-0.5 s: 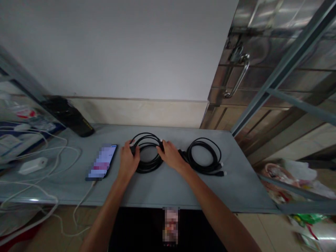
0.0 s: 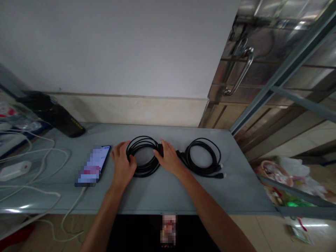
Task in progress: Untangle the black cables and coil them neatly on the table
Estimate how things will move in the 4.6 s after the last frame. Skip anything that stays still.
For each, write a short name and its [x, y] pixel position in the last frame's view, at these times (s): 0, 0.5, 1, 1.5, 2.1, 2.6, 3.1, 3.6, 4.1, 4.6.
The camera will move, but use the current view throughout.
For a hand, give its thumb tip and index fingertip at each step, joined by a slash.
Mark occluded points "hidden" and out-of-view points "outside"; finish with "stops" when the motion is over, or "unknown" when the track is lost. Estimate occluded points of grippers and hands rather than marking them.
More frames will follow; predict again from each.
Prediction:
black HDMI cable: [203, 155] [203, 155] [203, 155] [207, 162] [211, 159] [210, 149] [246, 143] outside [184, 165] [183, 164]
left hand: [132, 154]/[132, 143] [155, 168]/[151, 165] [155, 166]/[149, 162] [146, 159]/[143, 158] [173, 182]/[176, 176] [170, 178]/[172, 168] [172, 179]/[172, 167] [176, 186]/[172, 168] [171, 182]/[172, 170] [170, 182]/[174, 171]
right hand: [154, 151]/[157, 141] [157, 148]/[158, 140] [175, 150]/[173, 145] [193, 175]/[199, 174] [203, 163]/[201, 165] [210, 152]/[209, 157] unknown

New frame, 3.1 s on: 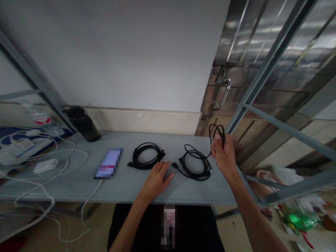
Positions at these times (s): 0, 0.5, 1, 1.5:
black HDMI cable: [221, 139] [266, 115] [181, 157] [181, 160]

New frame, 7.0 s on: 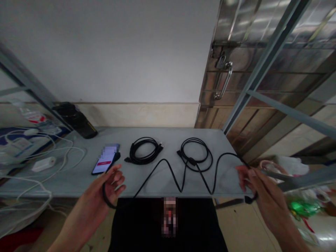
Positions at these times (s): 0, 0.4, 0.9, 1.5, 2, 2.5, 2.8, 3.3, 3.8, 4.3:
black HDMI cable: [180, 176] [167, 180] [165, 179] [151, 154] [145, 149] stops
black HDMI cable: [196, 154] [196, 154] [196, 154] [196, 154] [196, 154] [196, 154] [196, 154] [195, 153] [199, 159] [186, 156]
left hand: [115, 172]/[118, 168] [157, 170]/[164, 170] [162, 161]/[169, 165] [147, 154]/[149, 163] [138, 150]/[133, 144] [153, 160]/[154, 156] [152, 159]/[153, 153] [153, 161]/[151, 155] [149, 158]/[149, 153] [184, 167]/[189, 164]
right hand: [247, 171]/[237, 171] [181, 195]/[172, 191] [165, 202]/[162, 201] [144, 181]/[147, 175] [154, 161]/[153, 158] [156, 157]/[154, 153] [155, 156]/[156, 148] [181, 162]/[186, 157] [187, 167]/[190, 169] [184, 161]/[183, 164]

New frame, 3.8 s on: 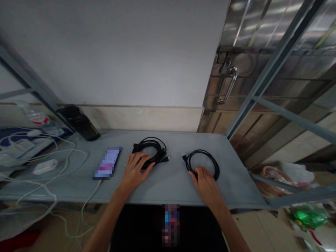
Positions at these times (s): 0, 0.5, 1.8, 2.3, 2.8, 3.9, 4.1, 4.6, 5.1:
black HDMI cable: [203, 165] [191, 163] [188, 176] [194, 176] [199, 177] [189, 175] [190, 182] [193, 181] [183, 183]
left hand: [152, 163]/[152, 158] [189, 175]/[194, 171] [157, 174]/[157, 184] [151, 173]/[159, 172] [144, 173]/[147, 182] [74, 189]/[83, 174] [72, 190]/[82, 174] [88, 183]/[102, 171] [159, 170]/[161, 166]
right hand: [190, 173]/[193, 175] [188, 168]/[188, 171] [216, 168]/[207, 168] [236, 170]/[229, 165] [264, 179]/[254, 182] [297, 195]/[285, 202] [296, 195]/[285, 201] [295, 194]/[283, 200] [215, 178]/[205, 182]

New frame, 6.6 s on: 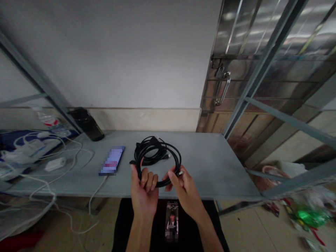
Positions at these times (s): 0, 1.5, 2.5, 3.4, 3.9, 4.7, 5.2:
black HDMI cable: [159, 165] [155, 155] [188, 160] stops
black HDMI cable: [150, 155] [154, 157] [187, 162] stops
left hand: [134, 164]/[145, 161] [146, 156]/[143, 148] [179, 174]/[183, 157] [152, 168]/[148, 156] [152, 168]/[149, 156] [148, 166]/[146, 154] [149, 167]/[146, 153]
right hand: [170, 172]/[169, 175] [150, 170]/[153, 161] [187, 178]/[193, 167] [209, 166]/[215, 156] [209, 165]/[215, 156] [210, 167]/[217, 154] [212, 165]/[217, 156]

